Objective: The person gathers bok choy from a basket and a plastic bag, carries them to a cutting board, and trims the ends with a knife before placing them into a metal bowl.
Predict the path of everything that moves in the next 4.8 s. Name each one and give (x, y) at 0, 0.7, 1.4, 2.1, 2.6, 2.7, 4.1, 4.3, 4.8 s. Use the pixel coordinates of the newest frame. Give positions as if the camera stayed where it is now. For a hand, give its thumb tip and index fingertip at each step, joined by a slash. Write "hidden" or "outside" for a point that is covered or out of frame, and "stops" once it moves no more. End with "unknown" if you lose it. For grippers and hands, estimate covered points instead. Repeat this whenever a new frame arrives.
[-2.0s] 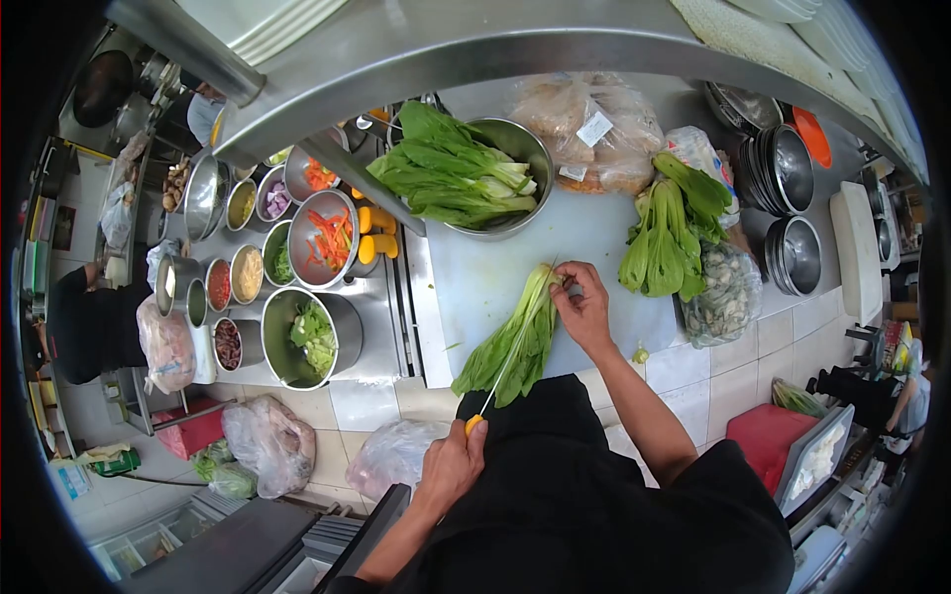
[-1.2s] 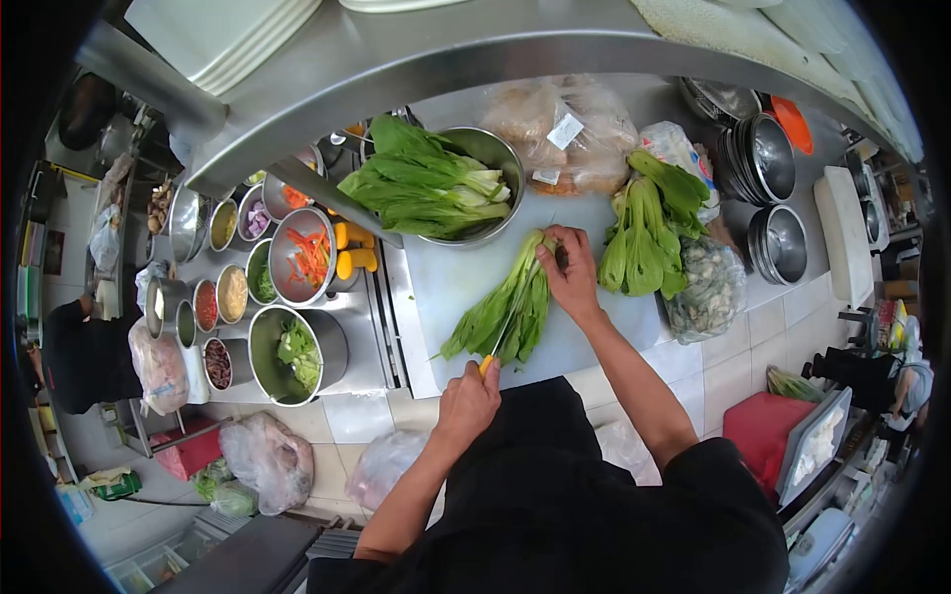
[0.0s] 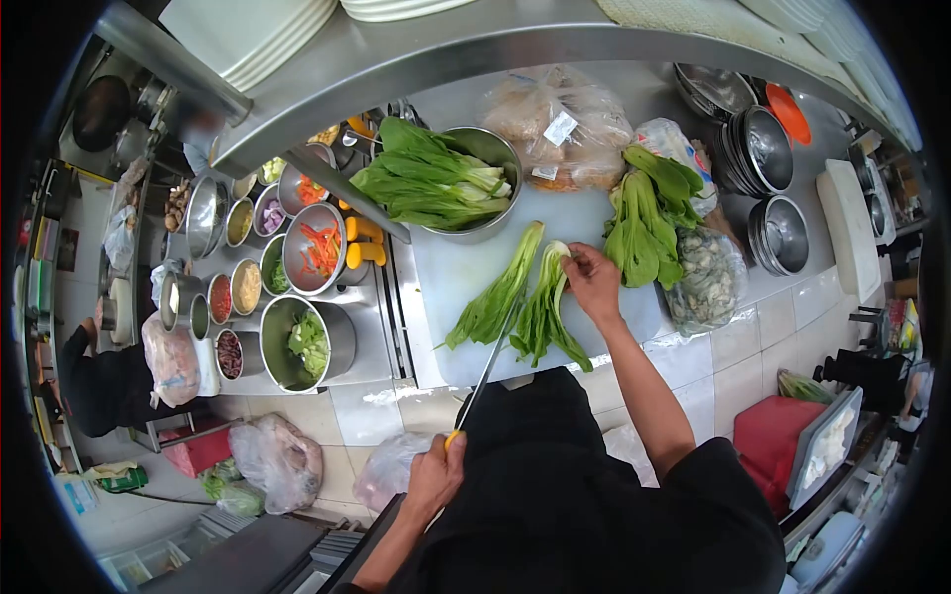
long knife with yellow handle: (484, 379) (518, 351) (525, 330) (447, 355) (422, 368) (435, 367) (485, 336) stops
left hand: (462, 433)/(451, 446) (507, 395)/(491, 408) (512, 369)/(496, 383) (432, 416)/(433, 434) (402, 431)/(404, 451) (416, 431)/(412, 449) (470, 379)/(456, 396) (469, 381)/(455, 398) (467, 377)/(448, 392)
right hand: (564, 257)/(567, 243) (559, 259)/(560, 251) (562, 261)/(566, 253) (521, 230)/(527, 214) (525, 243)/(535, 233) (524, 245)/(531, 234) (533, 250)/(539, 239) stops

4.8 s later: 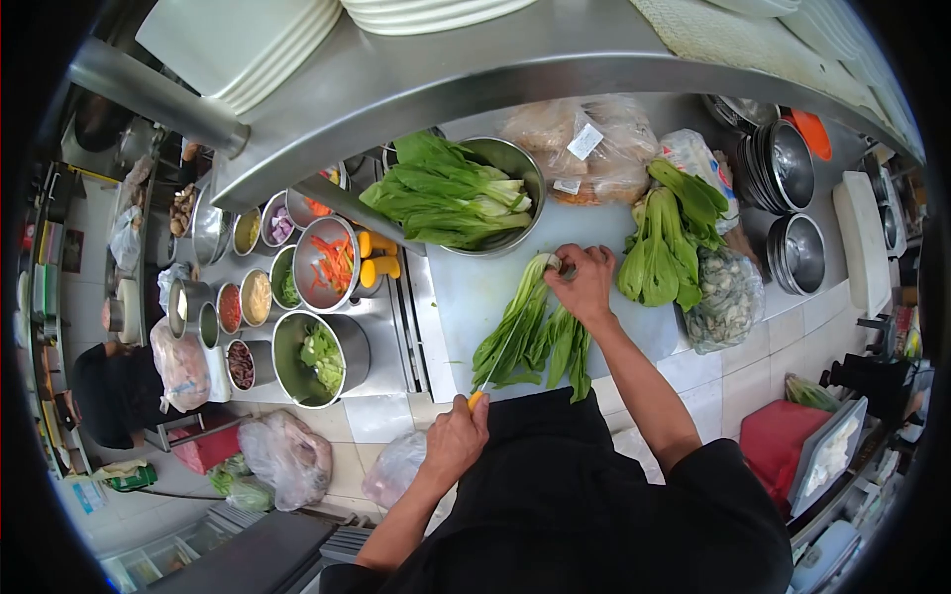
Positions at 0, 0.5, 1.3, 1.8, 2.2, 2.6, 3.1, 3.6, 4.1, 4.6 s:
long knife with yellow handle: (501, 350) (506, 338) (491, 363) (466, 353) (448, 352) (407, 380) (411, 374) (402, 373) (383, 369) (430, 367)
slender head of bok choy: (530, 331) (534, 328) (531, 339) (536, 334) (517, 334) (518, 308) (448, 185) (464, 188) (464, 188) hidden
left hand: (485, 396)/(465, 409) (488, 383)/(469, 394) (474, 407)/(454, 413) (446, 410)/(442, 420) (435, 429)/(443, 439) (413, 451)/(436, 460) (413, 448)/(435, 456) (402, 445)/(421, 459) (369, 449)/(387, 463) (407, 440)/(421, 452)
right hand: (552, 268)/(559, 255) (554, 276)/(554, 247) (530, 299)/(520, 280) (607, 305)/(546, 278) (557, 314)/(504, 298) (546, 309)/(539, 283) (480, 200)/(484, 163) (530, 256)/(534, 209) (409, 431)/(400, 419) (656, 213)/(684, 188)

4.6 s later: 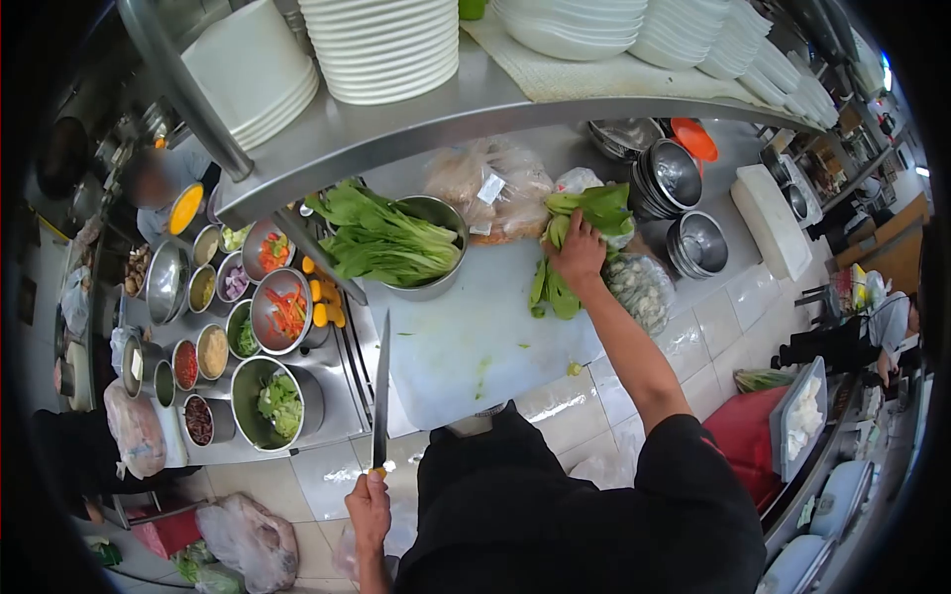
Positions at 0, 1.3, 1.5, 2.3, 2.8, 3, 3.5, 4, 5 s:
long knife with yellow handle: (382, 398) (387, 385) (391, 386) (413, 423) (396, 417) (418, 406) (458, 388) (461, 391) (464, 381)
broad head of bok choy: (557, 270) (462, 363) (454, 366) (454, 366) (454, 366) (454, 366) (455, 371) (456, 370) (459, 359)
single bok choy leaf: hidden hidden (492, 344) (407, 309) (263, 390) stops
left hand: (370, 468)/(385, 483) (380, 457)/(393, 477) (382, 457)/(395, 478) (399, 462)/(401, 475) (390, 480)/(396, 495) (403, 465)/(406, 486) (448, 441)/(436, 458) (452, 444)/(437, 458) (457, 434)/(437, 447)
right hand: (558, 239)/(578, 212) (465, 305)/(476, 308) (500, 326)/(494, 306) (413, 360)/(399, 357) (384, 339)/(376, 327) (472, 301)/(471, 283) (480, 325)/(482, 312) (483, 327)/(487, 316) (487, 324)/(491, 312)

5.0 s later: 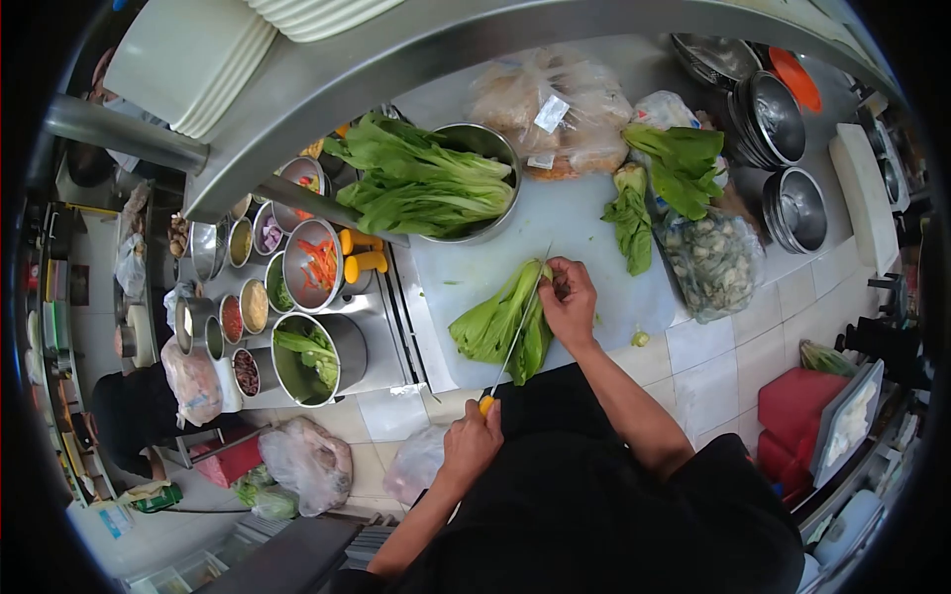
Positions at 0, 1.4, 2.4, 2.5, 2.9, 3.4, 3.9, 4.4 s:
long knife with yellow handle: (514, 340) (520, 331) (531, 334) (534, 321) (521, 313) (440, 385) (447, 379) (447, 366)
left hand: (498, 401)/(477, 411) (502, 399)/(492, 411) (515, 391)/(495, 400) (522, 375)/(502, 384) (496, 381)/(486, 394) (423, 447)/(415, 463) (426, 447)/(419, 459) (423, 426)/(412, 435)
right hand: (545, 276)/(550, 263) (557, 269)/(557, 258) (562, 266)/(567, 254) (559, 268)/(566, 255) (582, 264)/(592, 244) (488, 268)/(500, 249) (509, 261)/(526, 244) (515, 266)/(529, 253)

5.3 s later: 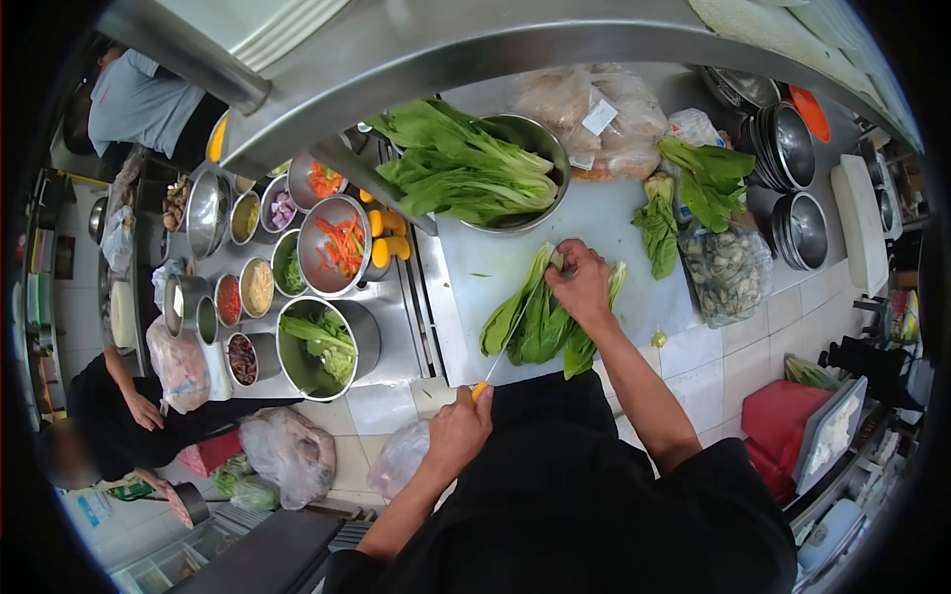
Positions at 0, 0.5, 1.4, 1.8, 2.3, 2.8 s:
long knife with yellow handle: (508, 336) (517, 327) (496, 326) (494, 308) (500, 242) (453, 224)
broad head of bok choy: (541, 315) (544, 312) (538, 312) (533, 325) (579, 285) (471, 149)
left hand: (487, 387)/(469, 394) (498, 380)/(475, 390) (477, 412)/(469, 427) (486, 413)/(485, 426) (466, 358)/(465, 372) (454, 328)/(469, 348)
right hand: (552, 265)/(562, 248) (551, 267)/(559, 250) (595, 285)/(536, 259) (574, 299)/(535, 282) (613, 298)/(606, 280) (492, 180)/(496, 153)

